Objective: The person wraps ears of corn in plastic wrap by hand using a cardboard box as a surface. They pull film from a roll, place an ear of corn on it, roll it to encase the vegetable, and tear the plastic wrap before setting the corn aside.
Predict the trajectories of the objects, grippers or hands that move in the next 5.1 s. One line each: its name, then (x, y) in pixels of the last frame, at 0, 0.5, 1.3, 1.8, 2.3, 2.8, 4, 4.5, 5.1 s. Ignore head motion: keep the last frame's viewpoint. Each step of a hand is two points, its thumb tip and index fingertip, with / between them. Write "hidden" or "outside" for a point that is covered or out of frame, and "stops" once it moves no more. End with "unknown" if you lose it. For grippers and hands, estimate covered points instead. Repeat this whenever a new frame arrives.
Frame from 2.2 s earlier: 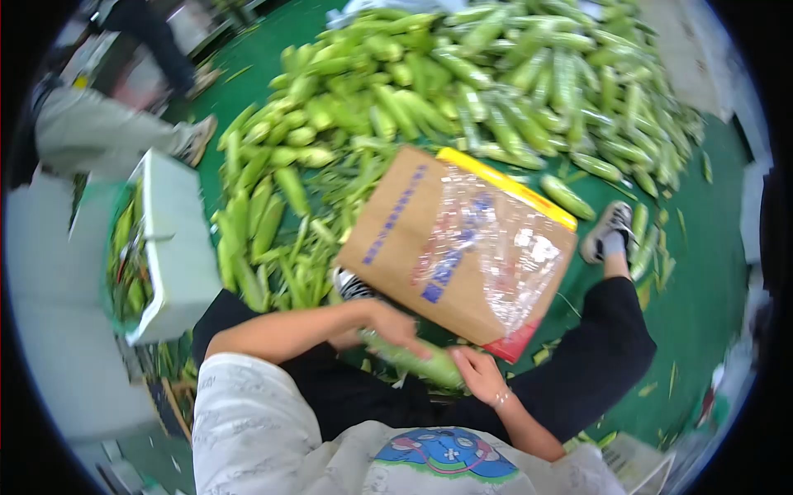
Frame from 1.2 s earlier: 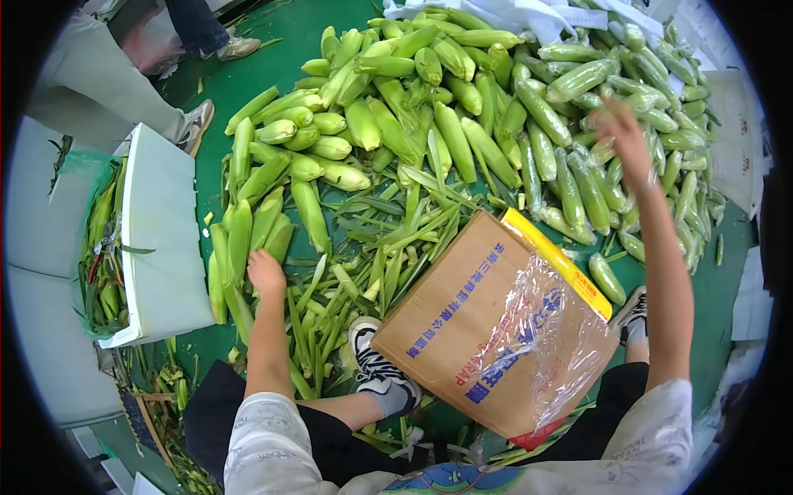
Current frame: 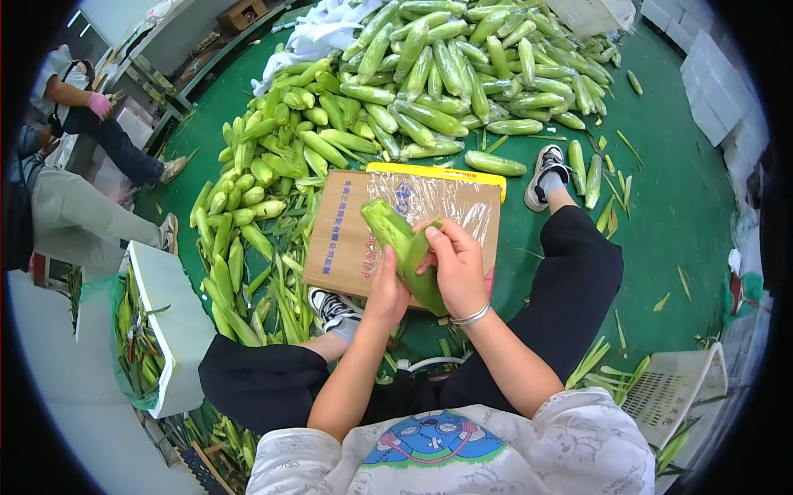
green ear of corn: (405, 254) (405, 245) (420, 319) (409, 302) (405, 288) (399, 281) (396, 278) (373, 285) (319, 282)
left hand: (391, 247)/(409, 231) (424, 265)/(403, 240) (410, 281)/(420, 267) (389, 275)/(402, 264) (379, 270)/(399, 258) (385, 270)/(399, 264) (379, 266)/(394, 260) (331, 277)/(375, 268) (274, 261)/(300, 257)
right hand: (428, 232)/(420, 234) (420, 241)/(431, 228) (413, 281)/(417, 266) (425, 282)/(429, 279) (410, 269)/(421, 261) (407, 274)/(412, 267) (413, 261)/(413, 258) (368, 313)/(369, 306) (438, 305)/(442, 304)

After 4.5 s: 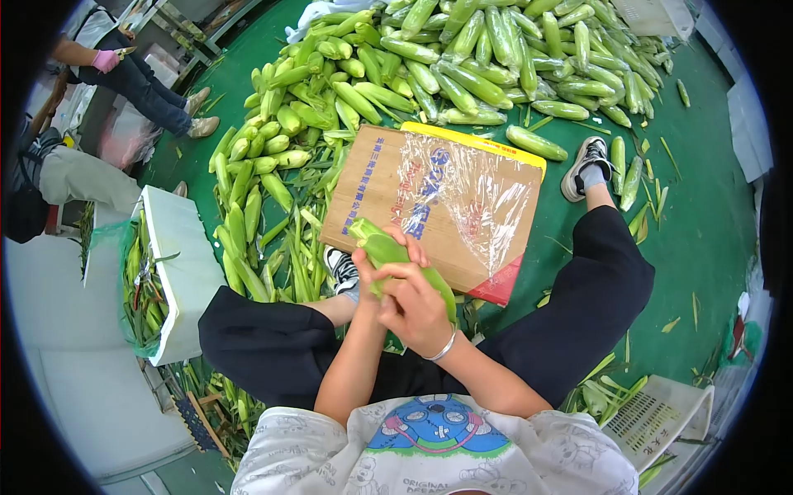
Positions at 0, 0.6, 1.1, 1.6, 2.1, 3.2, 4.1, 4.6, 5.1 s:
green ear of corn: (400, 267) (343, 246) (383, 255) (425, 292) (487, 255) (451, 221) (441, 279) (463, 227) (406, 365)
green corn husk leaf: hidden (426, 283) (243, 177) hidden hidden hidden hidden hidden hidden
sheet of clear plastic wrap: (466, 202) (466, 202) (466, 202) (466, 202) (466, 202) (452, 197) (451, 214) (455, 199) (404, 366)
left hand: (351, 246)/(402, 241) (290, 218)/(320, 216) (337, 216)/(364, 212) (408, 247)/(429, 257) (407, 225)/(380, 213) (428, 239)/(438, 199) (425, 284)/(437, 250) (436, 224)/(446, 192) (402, 355)/(381, 372)
right hand: (389, 293)/(390, 286) (461, 288)/(466, 287) (282, 224)/(280, 202) (411, 271)/(412, 255) (469, 269)/(492, 241) (490, 267)/(491, 263) (445, 288)/(474, 258) (453, 203)/(451, 195) (442, 246)/(449, 214)

